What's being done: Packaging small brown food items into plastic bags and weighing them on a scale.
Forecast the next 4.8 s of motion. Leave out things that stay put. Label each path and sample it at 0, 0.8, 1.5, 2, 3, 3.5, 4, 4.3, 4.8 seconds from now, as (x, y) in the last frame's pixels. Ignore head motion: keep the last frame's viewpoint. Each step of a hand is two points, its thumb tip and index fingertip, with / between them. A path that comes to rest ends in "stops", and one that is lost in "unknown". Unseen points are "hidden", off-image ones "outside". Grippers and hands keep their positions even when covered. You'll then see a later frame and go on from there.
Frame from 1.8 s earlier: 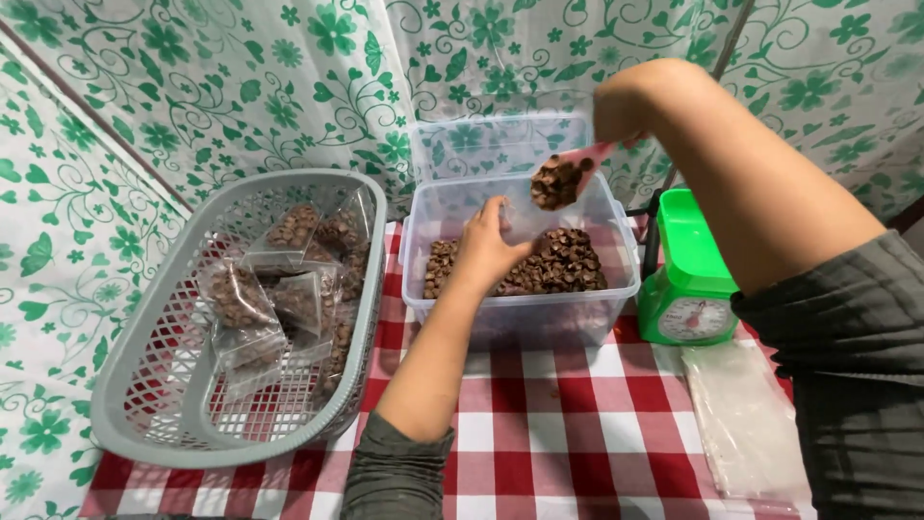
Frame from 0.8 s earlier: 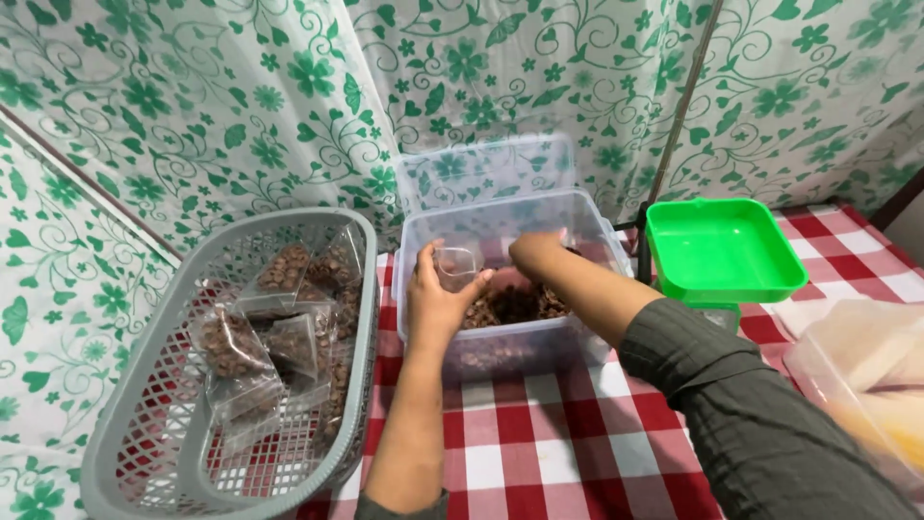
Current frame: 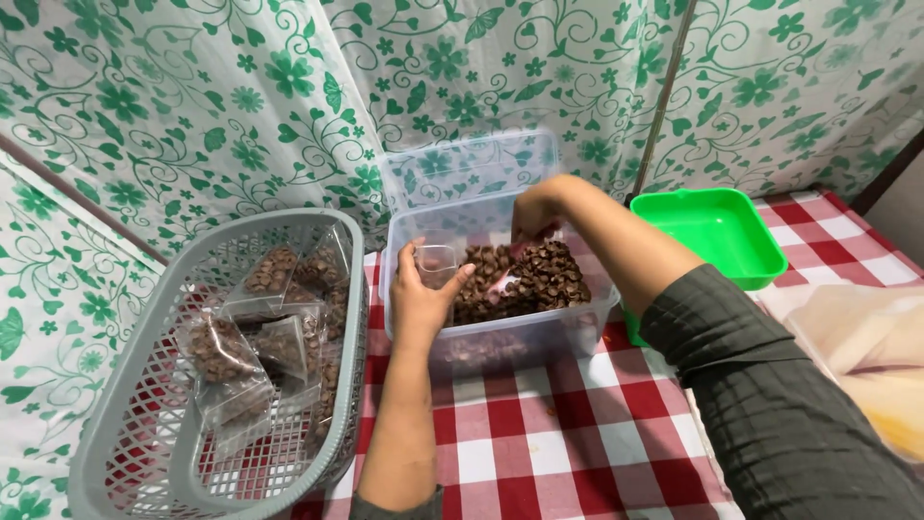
pink plastic scoop: (505, 270) (528, 206) (499, 216) (481, 191) (499, 229) (509, 250) (517, 267) (522, 277) (497, 270)
small clear plastic bag: (436, 272) (491, 257) (486, 260) (424, 275) (424, 276) (463, 259) (462, 278) (428, 273) (431, 274)
left hand: (477, 269)/(422, 241) (518, 267)/(476, 231) (521, 257)/(468, 228) (453, 263)/(415, 243) (453, 260)/(409, 241) (505, 263)/(459, 229) (466, 237)/(439, 214) (454, 251)/(411, 226) (464, 262)/(419, 236)
right hand: (528, 245)/(517, 246) (554, 180)/(570, 182) (508, 178)/(504, 170) (532, 168)/(531, 179) (538, 213)/(533, 211) unknown

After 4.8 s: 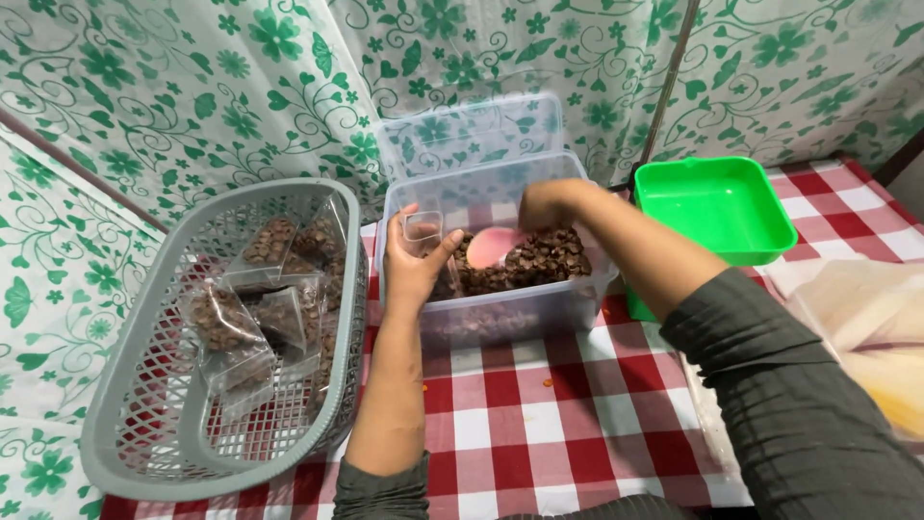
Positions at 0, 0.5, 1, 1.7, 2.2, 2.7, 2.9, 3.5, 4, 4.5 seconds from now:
pink plastic scoop: (498, 244) (470, 165) (530, 271) (545, 291) stops
small clear plastic bag: (430, 248) (443, 243) (426, 242) (446, 222) (692, 189) (718, 196) (729, 207) stops
left hand: (463, 236)/(418, 209) (477, 244)/(430, 214) (463, 238)/(415, 211) (504, 229)/(427, 176) (566, 367)/(473, 262) (483, 415)/(432, 351) (468, 424)/(465, 400) outside/(603, 497) outside/(575, 504) (504, 444)/(515, 428)
right hand: (524, 233)/(532, 234) (514, 141)/(503, 144) (523, 270)/(531, 246) (502, 236)/(491, 168) (782, 127)/(794, 139) (791, 181)/(824, 164) (804, 281)/(847, 236) outside outside/(591, 519) (870, 198)/outside

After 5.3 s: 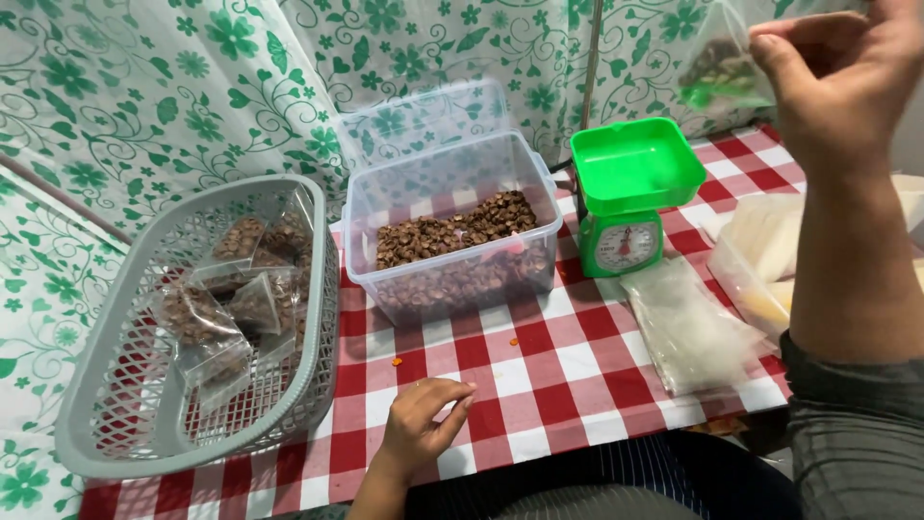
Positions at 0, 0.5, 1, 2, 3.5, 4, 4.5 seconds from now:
small clear plastic bag: (720, 66) (545, 386) (527, 390) (531, 404) (533, 403) stops
left hand: (471, 398)/(473, 392) (502, 405)/(472, 344) (511, 383)/(508, 380) (514, 394)/(516, 394) (493, 398)/(516, 391) (497, 396)/(505, 393) (500, 397)/(494, 398)
right hand: (752, 33)/outside (538, 342)/(517, 322) (519, 389)/(505, 353) (530, 399)/(536, 375) (558, 392)/(554, 373) stops

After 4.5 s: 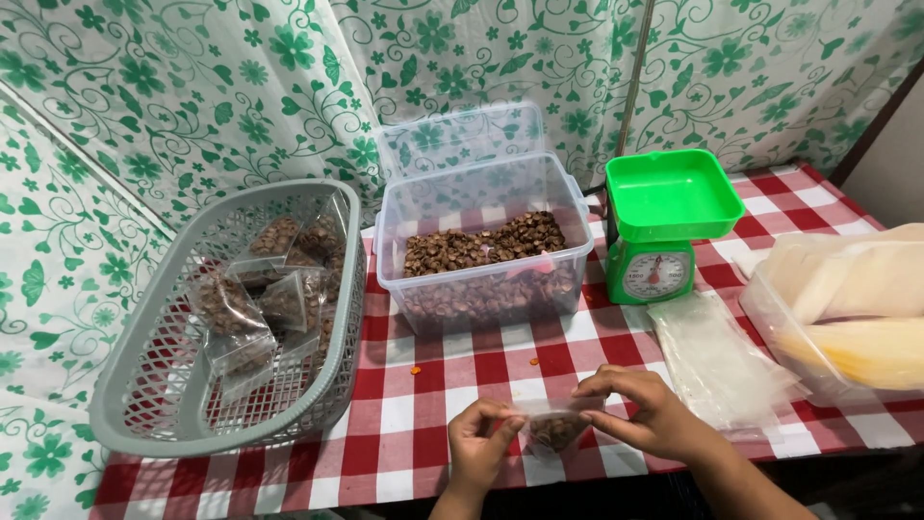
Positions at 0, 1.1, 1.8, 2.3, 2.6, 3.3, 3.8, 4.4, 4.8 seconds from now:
small clear plastic bag: (554, 426) (403, 278) (304, 323) stops
small clear plastic bag: hidden hidden hidden (707, 342) (698, 341) (684, 356) (486, 234) (420, 273) (485, 208)
left hand: (520, 421)/(513, 421) (362, 408)/(357, 401) (371, 417)/(382, 407) (485, 407)/(480, 380) (509, 393)/(514, 390) (506, 396)/(509, 384) (499, 345)/(431, 244) (397, 296)/(383, 215) (456, 292)/(321, 238)
right hand: (583, 417)/(574, 396) (385, 270)/(392, 258) (453, 440)/(432, 401) (687, 373)/(709, 316) (671, 393)/(689, 340) (694, 355)/(693, 346) (525, 281)/(511, 272) (492, 287)/(484, 284) (550, 238)/(557, 233)

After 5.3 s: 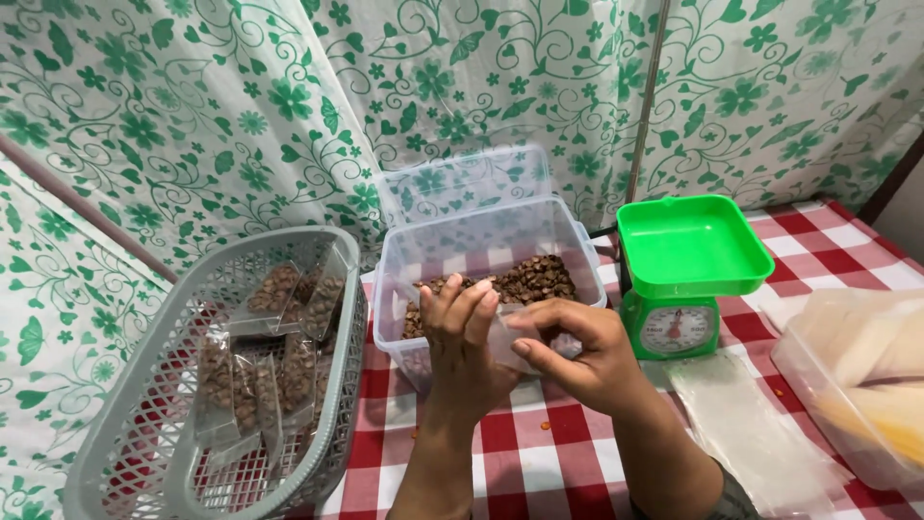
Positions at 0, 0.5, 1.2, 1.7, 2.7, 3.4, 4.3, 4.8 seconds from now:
small clear plastic bag: (508, 337) (516, 357) (484, 324) (482, 330) (506, 334) (507, 304) (499, 307) (502, 309)
left hand: (534, 335)/(496, 294) (552, 350)/(489, 315) (526, 347)/(505, 327) (508, 335)/(479, 315) (486, 327)/(438, 291) (464, 323)/(417, 267) (407, 304)/(407, 300) (417, 304)/(410, 309)
right hand: (515, 342)/(515, 331) (529, 346)/(507, 336) (524, 338)/(523, 324) (526, 357)/(517, 342) (519, 361)/(508, 326) (536, 340)/(529, 295) (535, 338)/(523, 302) (537, 343)/(523, 302)

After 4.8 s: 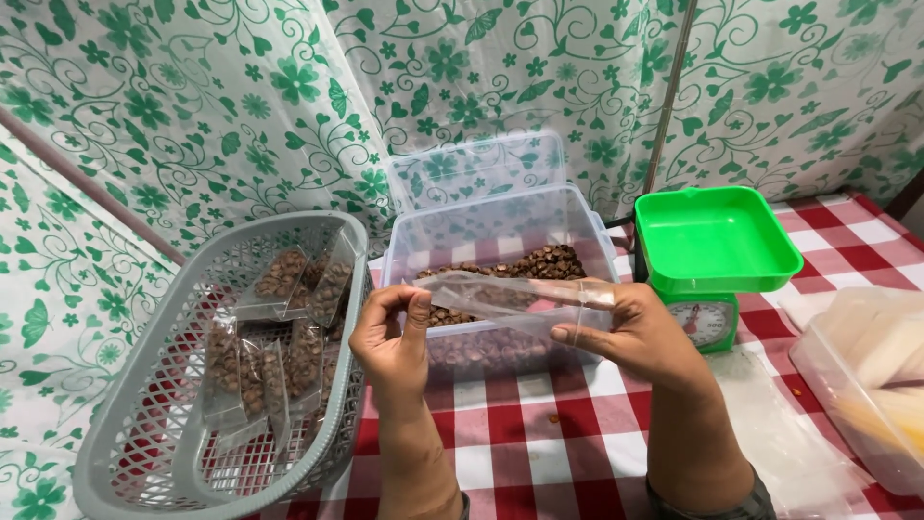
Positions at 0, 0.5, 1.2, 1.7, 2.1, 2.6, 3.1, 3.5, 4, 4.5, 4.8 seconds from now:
right hand: (551, 334)/(538, 292) (548, 335)/(537, 292) (559, 332)/(546, 290) (551, 335)/(537, 292) (550, 333)/(538, 291) (560, 332)/(551, 299) (566, 327)/(564, 297) (564, 331)/(568, 308) (562, 324)/(562, 282) (574, 329)/(573, 294) (564, 326)/(564, 293)

